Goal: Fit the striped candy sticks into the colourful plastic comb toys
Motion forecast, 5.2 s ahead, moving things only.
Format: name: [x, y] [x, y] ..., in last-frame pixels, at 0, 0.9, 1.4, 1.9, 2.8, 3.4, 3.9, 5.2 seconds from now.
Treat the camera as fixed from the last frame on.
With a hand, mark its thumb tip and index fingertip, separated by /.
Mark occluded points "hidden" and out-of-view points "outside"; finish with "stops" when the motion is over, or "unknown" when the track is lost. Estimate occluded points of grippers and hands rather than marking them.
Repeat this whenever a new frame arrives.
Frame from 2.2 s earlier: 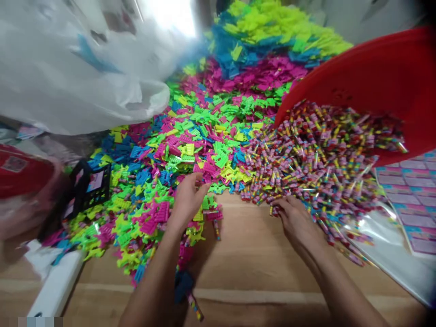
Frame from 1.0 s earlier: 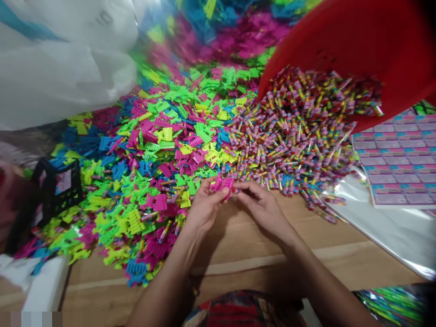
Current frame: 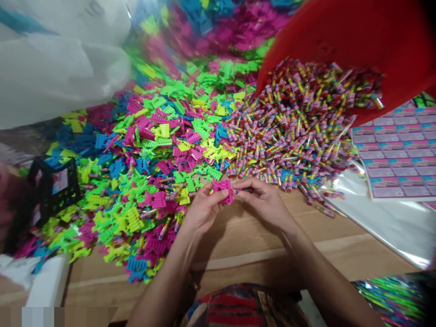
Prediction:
pink plastic comb toy: [223, 190] [226, 196] [227, 196] [224, 197] [224, 195] [223, 194] [222, 196] [223, 199]
striped candy stick: [236, 191] [238, 199] [240, 200] [236, 201] [238, 198] [235, 198] [236, 198] [236, 203]
left hand: [232, 192]/[223, 185] [238, 195]/[230, 191] [239, 198]/[231, 192] [235, 198]/[228, 192] [234, 195]/[229, 190] [230, 197]/[227, 196] [232, 199]/[226, 191] [232, 199]/[226, 195]
right hand: [237, 193]/[233, 189] [240, 199]/[236, 199] [242, 202]/[238, 200] [239, 203]/[234, 201] [241, 199]/[235, 198] [240, 201]/[232, 202] [238, 201]/[234, 200] [238, 204]/[234, 208]

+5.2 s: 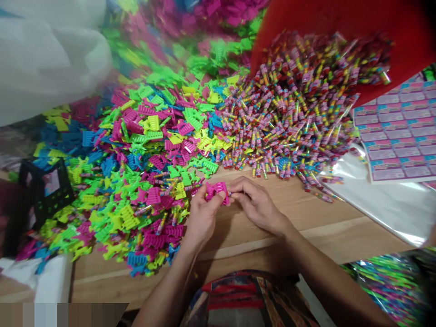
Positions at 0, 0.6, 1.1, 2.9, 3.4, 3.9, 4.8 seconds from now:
pink plastic comb toy: [218, 192] [190, 189] [208, 187] hidden hidden hidden hidden
striped candy stick: [232, 195] [240, 188] hidden hidden hidden hidden hidden
yellow plastic comb toy: hidden hidden hidden hidden hidden [184, 232] [160, 236]
left hand: [227, 191]/[221, 188] [200, 188]/[193, 187] [213, 186]/[209, 180] unknown
right hand: [234, 196]/[230, 201] [245, 185]/[239, 187] [259, 151]/[252, 146] unknown

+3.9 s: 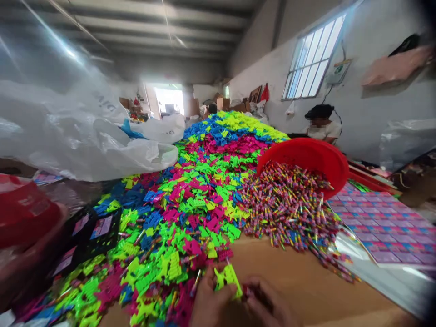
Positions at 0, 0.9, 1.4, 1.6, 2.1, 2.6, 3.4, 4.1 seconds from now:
yellow plastic comb toy: [228, 279] [214, 271] [235, 258] [249, 257] [263, 255] hidden hidden hidden
striped candy stick: hidden [227, 271] [247, 259] [260, 258] [275, 257] hidden hidden hidden
green plastic comb toy: hidden hidden hidden hidden hidden hidden [244, 235] [264, 243]
left hand: [237, 282]/[228, 266] [221, 268]/[215, 259] [244, 258]/[237, 255] [257, 255]/[250, 254] [272, 254]/[266, 252] unknown

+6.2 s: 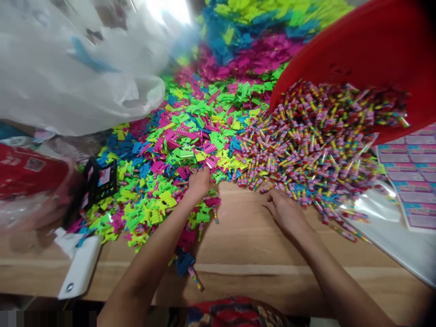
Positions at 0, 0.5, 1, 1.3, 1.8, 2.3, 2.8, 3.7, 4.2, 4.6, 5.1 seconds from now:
pink plastic comb toy: hidden [234, 190] [235, 197] [236, 200] [239, 206] [239, 210] [232, 211] [231, 208] [232, 211] [235, 210] [235, 214]
striped candy stick: [267, 193] [247, 193] [247, 199] [247, 202] [251, 209] [250, 212] [244, 214] [241, 211] [244, 213] [249, 210] [247, 214]
left hand: [213, 183]/[211, 174] [229, 184]/[231, 184] [243, 198]/[237, 194] [246, 201]/[239, 198] [249, 209]/[242, 206] [249, 210]/[243, 208] [239, 211]/[236, 212] [235, 212]/[235, 209] [239, 211]/[236, 211] stops
right hand: [266, 202]/[267, 200] [247, 197]/[241, 188] [247, 201]/[242, 195] [249, 201]/[242, 200] [252, 208]/[249, 209] [250, 208]/[248, 212] [246, 213]/[243, 218] [245, 215]/[237, 214] [247, 211]/[242, 214] [252, 208]/[246, 209] [249, 213]/[244, 217]

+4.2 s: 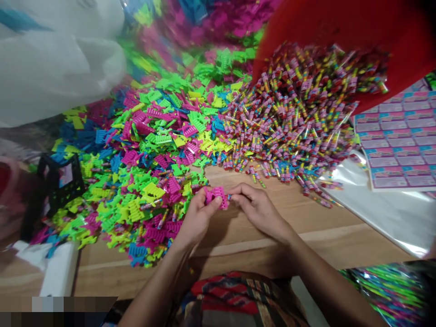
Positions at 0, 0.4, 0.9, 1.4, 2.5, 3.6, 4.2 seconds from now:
pink plastic comb toy: [217, 197] [220, 196] [221, 199] [182, 195] hidden hidden hidden
striped candy stick: [230, 197] [235, 194] [234, 198] [206, 194] hidden hidden hidden
pink plastic comb toy: hidden hidden hidden hidden [193, 145] [201, 157] [217, 177]
striped candy stick: hidden hidden hidden hidden [247, 176] [239, 178] [232, 180]
left hand: [225, 196]/[222, 196] [230, 195]/[225, 193] [228, 195]/[224, 196] [192, 195]/[186, 191] [201, 166]/[200, 159] [203, 156]/[201, 159] [226, 179]/[220, 173]
right hand: [234, 195]/[228, 199] [238, 192]/[232, 193] [235, 197]/[231, 201] [240, 192]/[232, 185] [249, 180]/[244, 173] [238, 182]/[233, 174] [233, 183]/[227, 176]

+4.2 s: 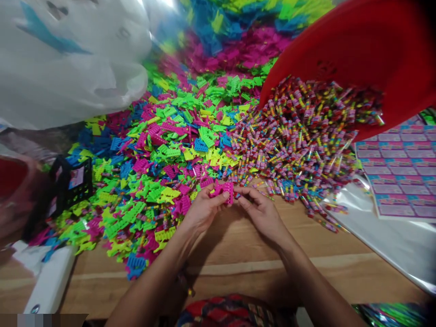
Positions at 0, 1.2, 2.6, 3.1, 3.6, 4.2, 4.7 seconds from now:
yellow plastic comb toy: hidden hidden [234, 190] [226, 190] [229, 196] [232, 202] [228, 204]
striped candy stick: hidden hidden [246, 190] [245, 194] [242, 197] [245, 202] [240, 207]
left hand: [233, 194]/[226, 188] [169, 198]/[160, 185] [236, 191]/[232, 186] [234, 197]/[222, 181] [237, 196]/[230, 192] [241, 201]/[236, 196] [239, 203]/[234, 200]
right hand: [239, 198]/[233, 191] [260, 194]/[254, 192] [243, 192]/[239, 185] [242, 197]/[237, 189] [242, 198]/[233, 192] [243, 204]/[239, 199] [243, 208]/[237, 208]

